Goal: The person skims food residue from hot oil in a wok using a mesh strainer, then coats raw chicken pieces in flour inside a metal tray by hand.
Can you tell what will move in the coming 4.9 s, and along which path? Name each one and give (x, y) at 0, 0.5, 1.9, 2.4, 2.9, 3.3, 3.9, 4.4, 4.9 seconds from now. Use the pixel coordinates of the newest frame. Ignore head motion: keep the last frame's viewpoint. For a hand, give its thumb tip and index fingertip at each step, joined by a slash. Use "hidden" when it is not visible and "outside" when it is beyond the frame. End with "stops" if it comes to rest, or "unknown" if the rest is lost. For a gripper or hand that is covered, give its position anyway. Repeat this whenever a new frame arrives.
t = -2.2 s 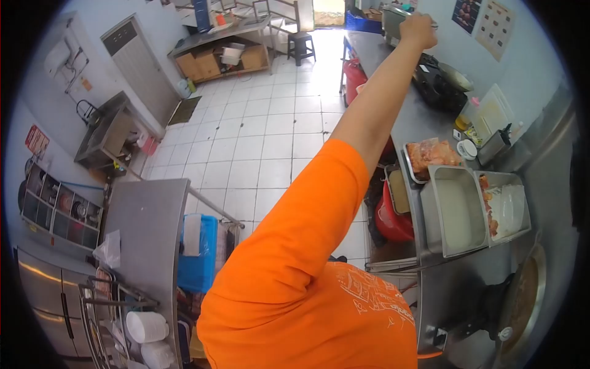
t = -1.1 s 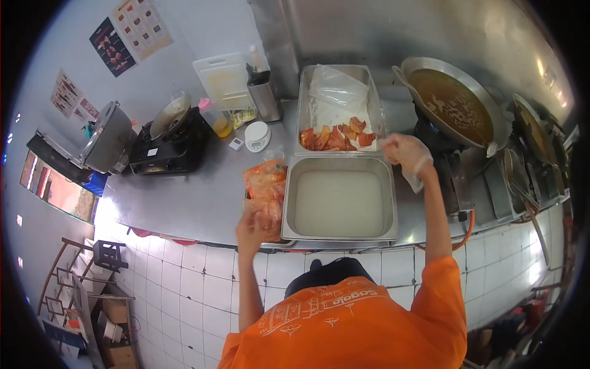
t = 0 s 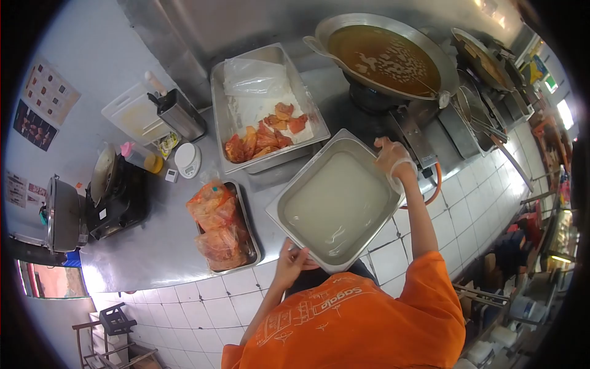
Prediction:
steel pan of cloudy water: (337, 201) (387, 187) (384, 183) stops
large steel flour tray: (265, 108) (265, 108) (264, 103) (274, 126) (286, 163) (303, 159) stops
small round mesh strainer: hidden (465, 103) (465, 103) (465, 103) (479, 101) (485, 59) (410, 22) (384, 48) (380, 66)
left hand: (306, 248)/(301, 241) (384, 238)/(394, 249) (263, 148)/(259, 147) (274, 187)/(277, 187) (285, 244)/(283, 239) (450, 117)/(453, 105) (456, 100)/(458, 91) stops
right hand: (379, 157)/(381, 143) (409, 159)/(409, 154) (505, 133)/(504, 130) (508, 144)/(505, 139) (507, 137)/(507, 137) (518, 114)/(519, 114) (448, 37)/(448, 34) (440, 66)/(433, 61) (454, 79)/(444, 69)

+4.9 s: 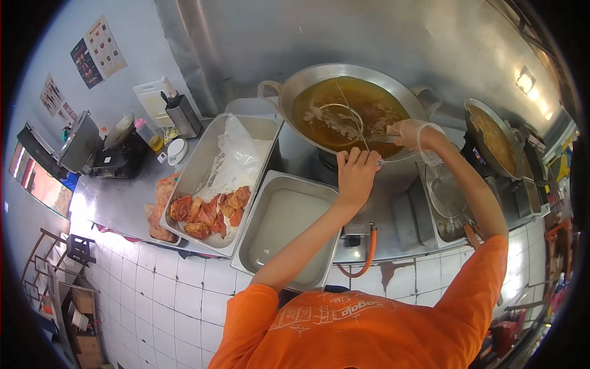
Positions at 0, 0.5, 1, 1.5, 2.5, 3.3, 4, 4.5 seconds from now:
small round mesh strainer: (337, 123) (335, 131) (382, 124) (392, 92) (458, 231) (473, 222) (408, 80) (355, 92)
right hand: (397, 143)/(393, 131) (416, 138)/(410, 134) (449, 136)/(444, 134) (448, 114)/(451, 119) (482, 276)/(488, 261) (488, 271)/(488, 267) (449, 115)/(450, 115) (393, 118)/(392, 116)

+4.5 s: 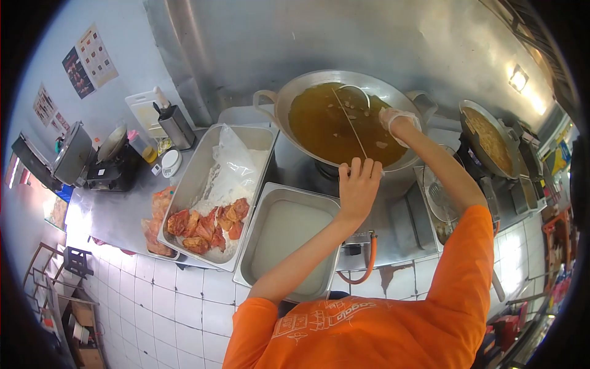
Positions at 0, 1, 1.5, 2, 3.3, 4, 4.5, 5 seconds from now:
small round mesh strainer: (351, 100) (343, 140) (392, 91) (376, 122) (392, 103) (385, 96) (397, 95) (467, 169)
left hand: (376, 176)/(375, 170) (378, 177)/(378, 171) (377, 178)/(378, 171) (376, 179)/(376, 171) (375, 179)/(376, 169) (350, 218)/(350, 194) (262, 249)/(254, 233) (244, 243)/(239, 231)
right hand: (391, 126)/(390, 124) (432, 156)/(420, 153) (439, 118)/(436, 117) (417, 148)/(415, 144) (451, 138)/(449, 135) (435, 146)/(431, 141) (438, 143)/(433, 137) (493, 232)/(495, 224)

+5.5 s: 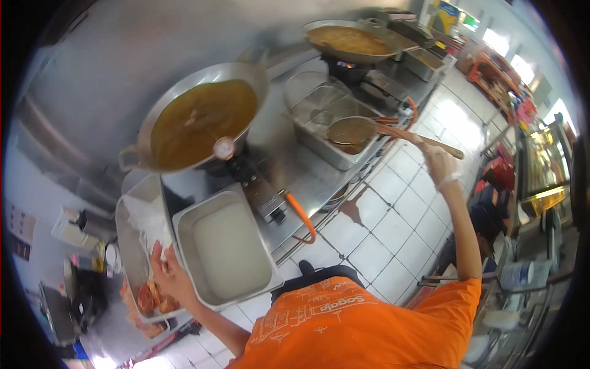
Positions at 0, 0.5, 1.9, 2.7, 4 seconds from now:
small round mesh strainer: (351, 131) (348, 128) (275, 125) (275, 125) hidden
raw chicken piece: hidden hidden (172, 259) (172, 261) (147, 272)
left hand: (165, 252)/(157, 245) (155, 263)/(148, 259) (140, 322)/(137, 319) (119, 327)/(118, 323) (126, 338)/(127, 340)
right hand: (429, 154)/(421, 142) (425, 152)/(418, 136) (154, 251)/(157, 247) (170, 261)/(172, 245) (149, 277)/(152, 272)

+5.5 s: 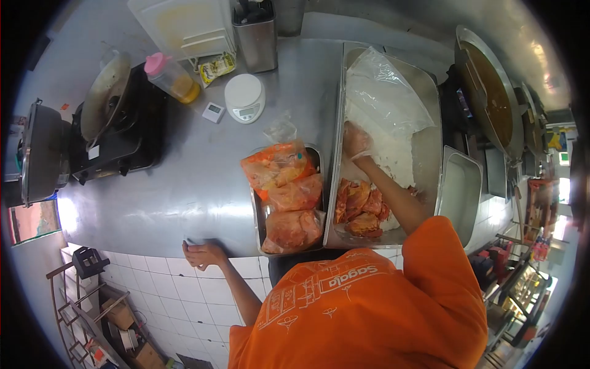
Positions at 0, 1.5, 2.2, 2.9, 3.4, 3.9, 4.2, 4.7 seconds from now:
raw chicken piece: (351, 138) (351, 137) (349, 119) (352, 128) (351, 123) (356, 135) stops
right hand: (344, 130)/(345, 125) (358, 132)/(365, 124) (342, 116)/(344, 110) (348, 117)/(356, 112) (340, 116)/(346, 113) (387, 140)/(394, 131) (367, 152)/(375, 143) (361, 135)/(362, 125)

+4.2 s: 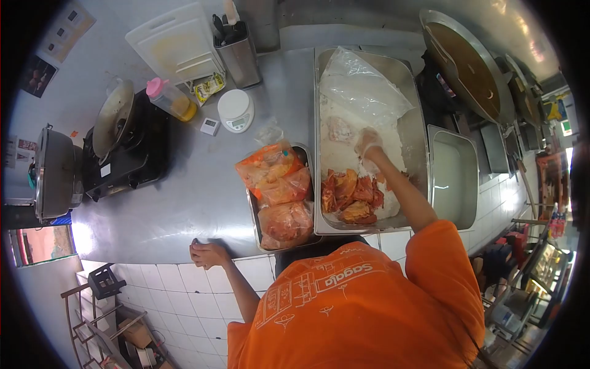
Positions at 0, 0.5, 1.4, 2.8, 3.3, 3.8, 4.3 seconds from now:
raw chicken piece: (391, 182) (391, 182) (389, 162) (369, 150) (364, 146) (369, 154) (365, 144)
right hand: (356, 147)/(363, 136) (345, 130)/(345, 120) (389, 155)/(387, 146) (361, 149)/(367, 144) (352, 147)/(360, 134) (363, 152)/(374, 140) (357, 145)/(362, 133)

